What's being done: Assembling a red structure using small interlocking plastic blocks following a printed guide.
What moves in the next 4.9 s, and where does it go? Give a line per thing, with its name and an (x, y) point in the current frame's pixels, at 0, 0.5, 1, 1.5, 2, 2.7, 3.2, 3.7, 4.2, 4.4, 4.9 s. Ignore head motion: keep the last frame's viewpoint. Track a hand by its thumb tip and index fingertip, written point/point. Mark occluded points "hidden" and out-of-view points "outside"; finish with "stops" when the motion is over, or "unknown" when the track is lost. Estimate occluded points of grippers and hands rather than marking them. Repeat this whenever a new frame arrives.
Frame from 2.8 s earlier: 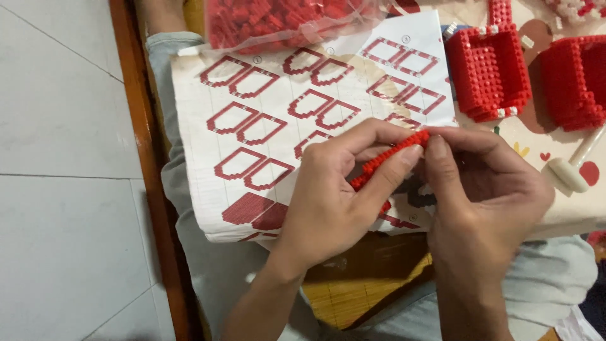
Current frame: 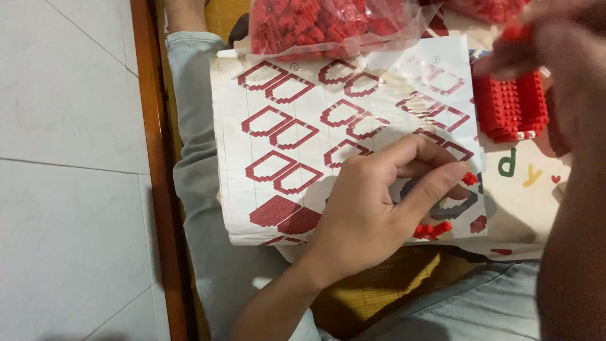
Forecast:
red brick frame assembly: (434, 225) (440, 216) (460, 207) (468, 212) (447, 209) (440, 211) (434, 213) (432, 215) stops
small red brick: (516, 33) (497, 165) (483, 174) (471, 173) (464, 174) (461, 174) (460, 175) (459, 175) (456, 173) stops
left hand: (460, 174)/(461, 179) (469, 174)/(468, 140) (480, 176)/(474, 167) (479, 168)/(482, 162) (476, 172)/(478, 163) (473, 173)/(475, 165) (469, 174)/(470, 168) (467, 174)/(469, 169) (466, 171)/(468, 168) stops
right hand: (538, 45)/(523, 30) (492, 170)/(505, 156) (478, 186)/(493, 166) (478, 180)/(480, 163) (473, 180)/(477, 162) (471, 181)/(473, 163) (468, 180)/(469, 164) (464, 181)/(466, 161) (462, 180)/(468, 162) (462, 180)/(467, 161) (457, 177)/(464, 160)

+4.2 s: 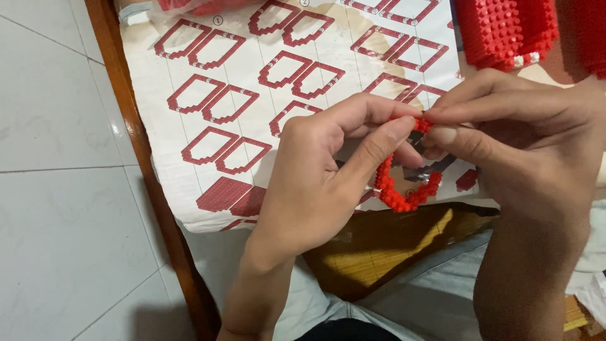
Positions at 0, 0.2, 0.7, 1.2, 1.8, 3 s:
left hand: (406, 127)/(421, 120) (405, 125)/(421, 122) (402, 124)/(418, 120) (405, 123)/(420, 120) (404, 123)/(422, 122) (413, 130)/(422, 135)
right hand: (432, 133)/(437, 110) (430, 134)/(435, 109) (425, 130)/(431, 108) (420, 126)/(431, 108) (415, 120)/(428, 109) (438, 142)/(447, 123)

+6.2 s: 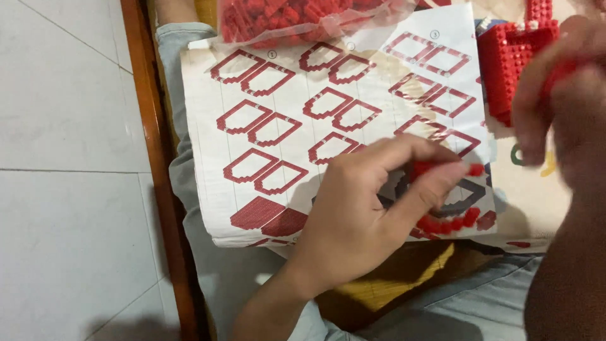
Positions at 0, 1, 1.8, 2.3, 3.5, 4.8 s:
red brick frame assembly: (436, 222) (434, 164) (411, 160) (403, 155) (412, 164) (409, 155)
small red brick: (561, 74) (473, 158) (457, 157) (447, 155) (471, 170) (457, 159)
left hand: (459, 176)/(458, 175) (466, 165)/(465, 156) (459, 159)/(456, 156) (451, 157)/(451, 152) (467, 164)/(468, 167) (454, 157)/(455, 181)
right hand: (555, 43)/(541, 133) (474, 166)/(471, 135) (456, 162)/(469, 148) (445, 163)/(461, 149) (485, 170)/(486, 154) (464, 159)/(472, 147)

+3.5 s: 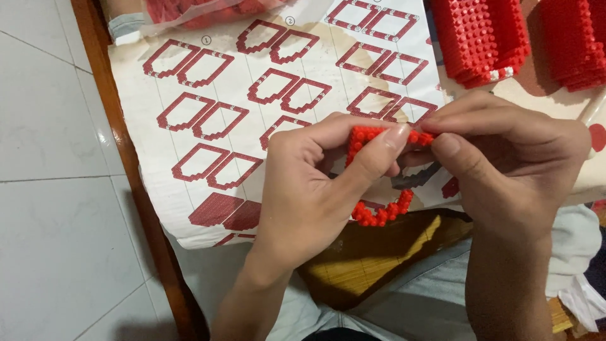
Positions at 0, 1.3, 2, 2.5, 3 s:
red brick frame assembly: (360, 140) (356, 132) (353, 132) (355, 133) (360, 210)
small red brick: (425, 139) (410, 129) (409, 127) (410, 128) (424, 136)
left hand: (399, 135)/(409, 137) (385, 129)/(398, 153) (381, 127)/(391, 160) (381, 131)/(398, 155) (379, 132)/(405, 167)
right hand: (438, 137)/(438, 120) (416, 128)/(423, 115) (416, 125)/(421, 112) (416, 126)/(422, 113) (441, 139)/(441, 123)

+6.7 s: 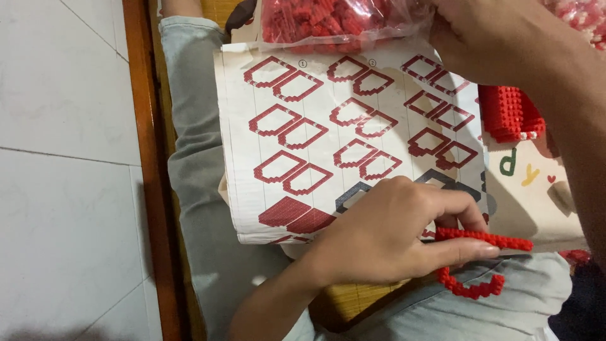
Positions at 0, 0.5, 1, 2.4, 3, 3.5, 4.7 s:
red brick frame assembly: (464, 239) (468, 230) (458, 216) (438, 156) (419, 163) (439, 134) (457, 127)
small red brick: hidden hidden (528, 40) (496, 203) (519, 198) (524, 188) (488, 179)
left hand: (490, 256)/(478, 243) (494, 247)/(490, 237) (503, 235)/(489, 226) (522, 217)/(506, 198) (499, 203)/(486, 192) (496, 196)/(483, 180) (482, 188)/(477, 175)

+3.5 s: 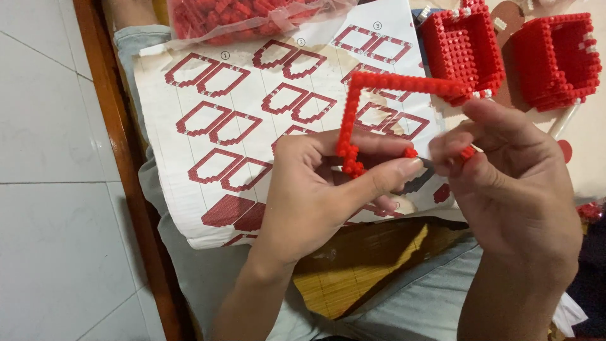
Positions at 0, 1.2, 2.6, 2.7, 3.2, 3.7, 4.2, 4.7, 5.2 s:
red brick frame assembly: (352, 109) (373, 99) (378, 95) (378, 94) (405, 121) (436, 176) (423, 189) (408, 148) (371, 125)
small red brick: (467, 153) (432, 149) (421, 138) (421, 138) (426, 149) (427, 161) (429, 174) (431, 187) hidden
left hand: (413, 167)/(409, 152) (402, 161)/(407, 146) (400, 155)/(404, 137) (401, 155)/(404, 139) (405, 157)/(408, 145) (426, 196)/(408, 178) (422, 198)/(410, 190) (425, 189)/(406, 181) (436, 198)/(411, 157)
right hand: (472, 164)/(472, 106) (429, 152)/(440, 131) (420, 140)/(431, 126) (420, 139)/(428, 126) (422, 152)/(437, 140) (450, 201)/(455, 182) (435, 208)/(449, 212) (435, 195)/(437, 177) (432, 178)/(432, 173)

